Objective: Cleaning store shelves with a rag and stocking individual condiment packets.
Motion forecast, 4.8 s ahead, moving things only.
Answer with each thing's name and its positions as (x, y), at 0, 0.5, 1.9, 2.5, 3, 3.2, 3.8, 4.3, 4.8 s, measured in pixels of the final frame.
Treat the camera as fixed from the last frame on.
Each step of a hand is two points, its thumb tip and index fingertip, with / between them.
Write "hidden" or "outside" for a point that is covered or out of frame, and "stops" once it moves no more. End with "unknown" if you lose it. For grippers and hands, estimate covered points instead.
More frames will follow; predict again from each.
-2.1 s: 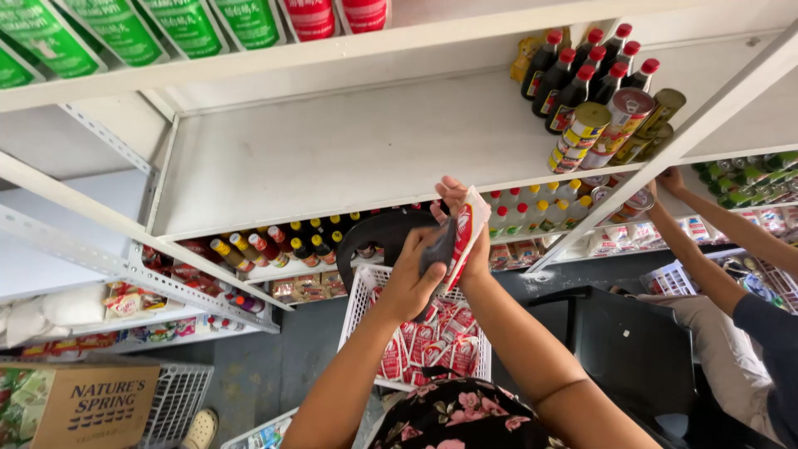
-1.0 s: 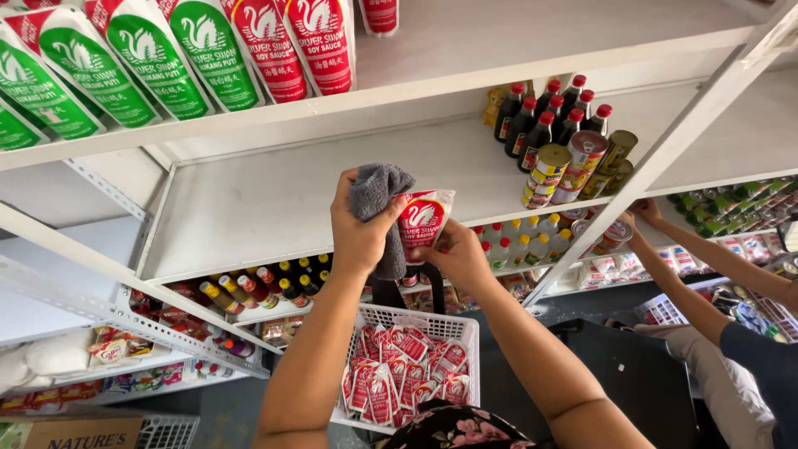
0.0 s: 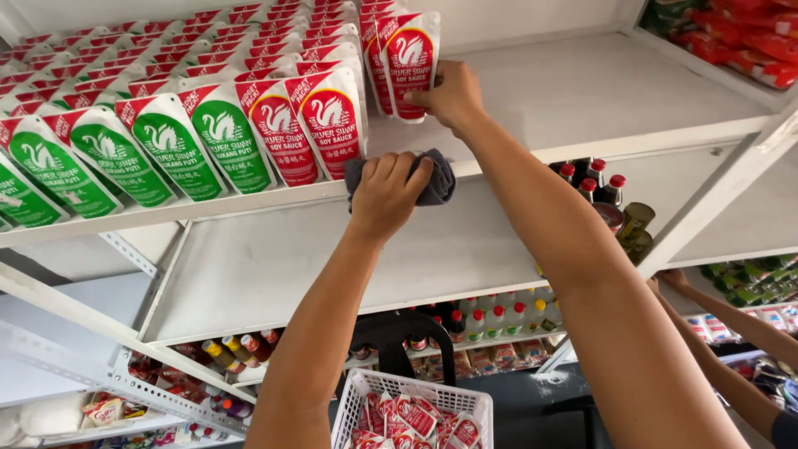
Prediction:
gray rag: (418, 178) (422, 180) (411, 328) (393, 432) (393, 438) (395, 430) (366, 381) (388, 348) (412, 390)
red soy sauce pouch: (410, 67) (389, 68) hidden hidden hidden hidden hidden hidden hidden
red soy sauce pouch: hidden hidden hidden hidden hidden outside (398, 387) (410, 364) (421, 342)
left hand: (413, 176)/(427, 159) (415, 175)/(428, 160) (413, 344)/(409, 316) outside/(390, 416) outside/(393, 420) (401, 445)/(394, 417) (385, 375)/(371, 360) (412, 370)/(381, 332) (424, 414)/(417, 377)
right hand: (407, 96)/(418, 86) (393, 105)/(404, 95) (448, 314)/(450, 309) outside (463, 448)/(461, 446) outside (409, 385)/(392, 374) (428, 358)/(391, 357) (443, 338)/(421, 323)

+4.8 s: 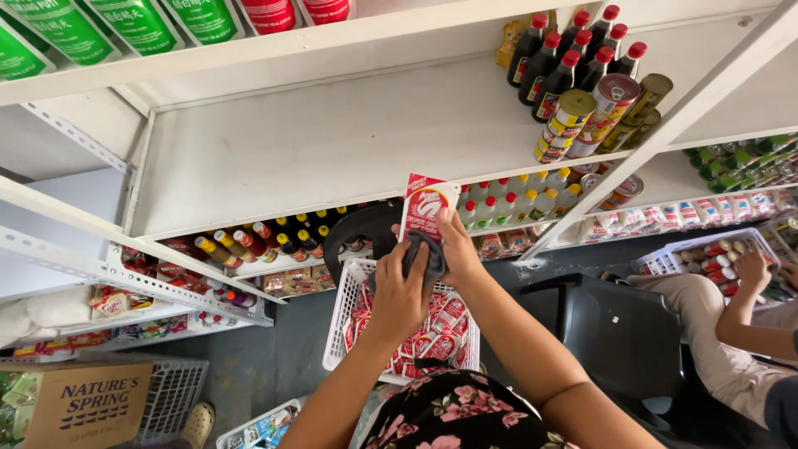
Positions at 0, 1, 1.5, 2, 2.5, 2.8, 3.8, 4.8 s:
gray rag: (419, 259) (392, 261) (379, 211) (359, 147) (409, 23) (414, 29) (412, 27) (372, 304)
red soy sauce pouch: (426, 215) (451, 203) (420, 202) (436, 123) outside outside outside outside
left hand: (431, 280)/(424, 246) (392, 248)/(399, 231) (404, 198)/(385, 179) (384, 135)/(359, 113) (403, 30)/(419, 5) (405, 33)/(418, 11) (404, 32)/(417, 7) (378, 310)/(368, 292)
right hand: (449, 208)/(424, 198) (474, 175)/(452, 179) (428, 187)/(420, 182) (431, 158)/(442, 132) outside outside outside (439, 338)/(436, 325)

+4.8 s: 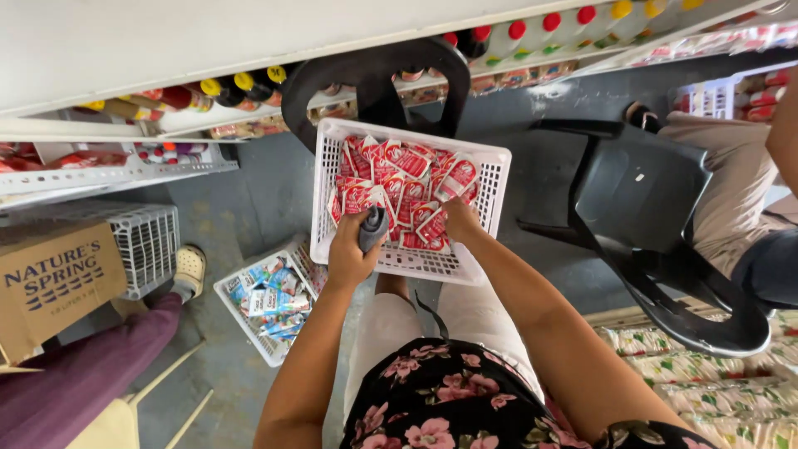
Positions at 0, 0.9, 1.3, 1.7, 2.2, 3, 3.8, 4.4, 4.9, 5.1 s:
gray rag: (372, 228) (378, 225) (382, 264) (431, 282) (410, 283) (482, 372) (389, 389) hidden hidden hidden
red soy sauce pouch: hidden (419, 207) (433, 234) (402, 177) (415, 317) (487, 328) (497, 394) hidden hidden hidden
left hand: (380, 236)/(366, 212) (387, 235)/(378, 208) (412, 257)/(384, 231) (457, 312)/(405, 254) (419, 281)/(384, 240) (486, 412)/(517, 308) (464, 423)/(353, 292) unknown
right hand: (446, 222)/(444, 205) (421, 214)/(421, 200) (525, 178)/(428, 183) (479, 199)/(405, 180) (446, 307)/(392, 234) (550, 301)/(494, 179) (536, 272)/(496, 215) (536, 211)/(563, 141) unknown

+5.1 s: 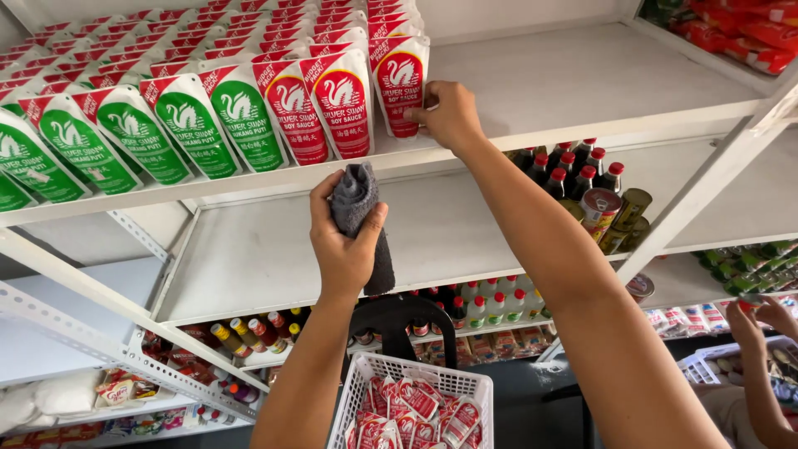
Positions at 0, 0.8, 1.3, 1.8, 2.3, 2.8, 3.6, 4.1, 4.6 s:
gray rag: (358, 215) (363, 255) (384, 360) (369, 404) (355, 405) (353, 364) (373, 322) (408, 361) (356, 346)
red soy sauce pouch: (400, 85) (380, 147) stops
red soy sauce pouch: hidden hidden hidden hidden (391, 428) (404, 373) (394, 382) (422, 363) (424, 313)
left hand: (381, 203)/(345, 174) (385, 253)/(352, 221) (398, 357)/(380, 337) (379, 397)/(366, 385) (365, 401)/(354, 389) (361, 363)/(344, 349) (374, 313)/(370, 300) (406, 354)/(420, 339) (372, 353)/(365, 321)
right hand: (407, 113)/(414, 103) (447, 148)/(477, 130) (435, 368)/(439, 368) outside (385, 440)/(391, 440) (421, 371)/(415, 360) (395, 373)/(393, 355) (454, 340)/(435, 334) (471, 290)/(449, 289)

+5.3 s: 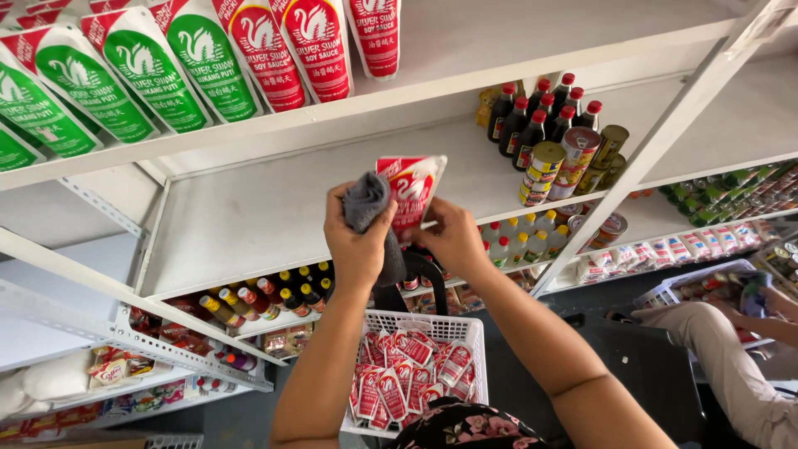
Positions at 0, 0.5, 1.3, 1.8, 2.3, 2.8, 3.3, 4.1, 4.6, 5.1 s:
gray rag: (370, 215) (339, 198) (335, 210) (368, 274) (405, 326) (402, 344) (398, 308) (446, 275) (396, 298) (391, 337)
red soy sauce pouch: (409, 191) (380, 0) (346, 21) stops
red soy sauce pouch: hidden hidden hidden hidden (459, 338) (456, 341) (428, 312) (411, 262) (448, 314) (451, 297)
left hand: (390, 201)/(363, 189) (360, 190)/(330, 176) (357, 203)/(328, 188) (383, 270)/(363, 260) (417, 322)/(402, 316) (412, 337)/(400, 335) (408, 301)/(392, 297) (456, 278)/(433, 250) (368, 271)/(398, 257) (380, 337)/(403, 307)
right hand: (409, 233)/(409, 215) (386, 48)/(399, 31) (381, 61)/(422, 2) (442, 263)/(443, 262) (441, 368)/(440, 347) (443, 358)/(442, 337) (461, 295)/(434, 303) (453, 288)/(437, 281) (473, 292)/(456, 278) (489, 274)/(474, 262)

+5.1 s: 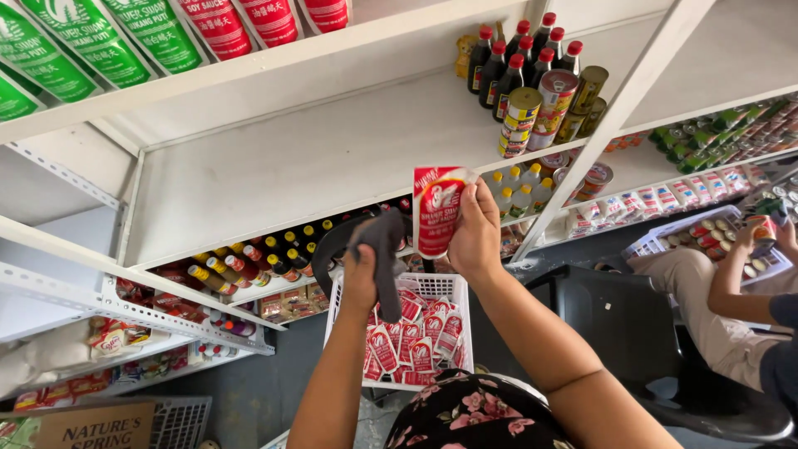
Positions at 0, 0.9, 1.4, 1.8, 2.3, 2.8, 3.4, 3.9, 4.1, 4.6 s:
gray rag: (383, 249) (426, 99) outside outside outside outside outside outside outside (380, 196)
red soy sauce pouch: (438, 210) (466, 46) outside outside outside outside outside outside outside hidden
left hand: (372, 246)/(393, 225) (419, 64)/(422, 62) outside outside outside outside outside outside outside (394, 207)/(379, 183)
right hand: (473, 184)/(458, 174) (447, 104)/(443, 89) outside outside outside outside outside outside outside (408, 193)/(404, 180)

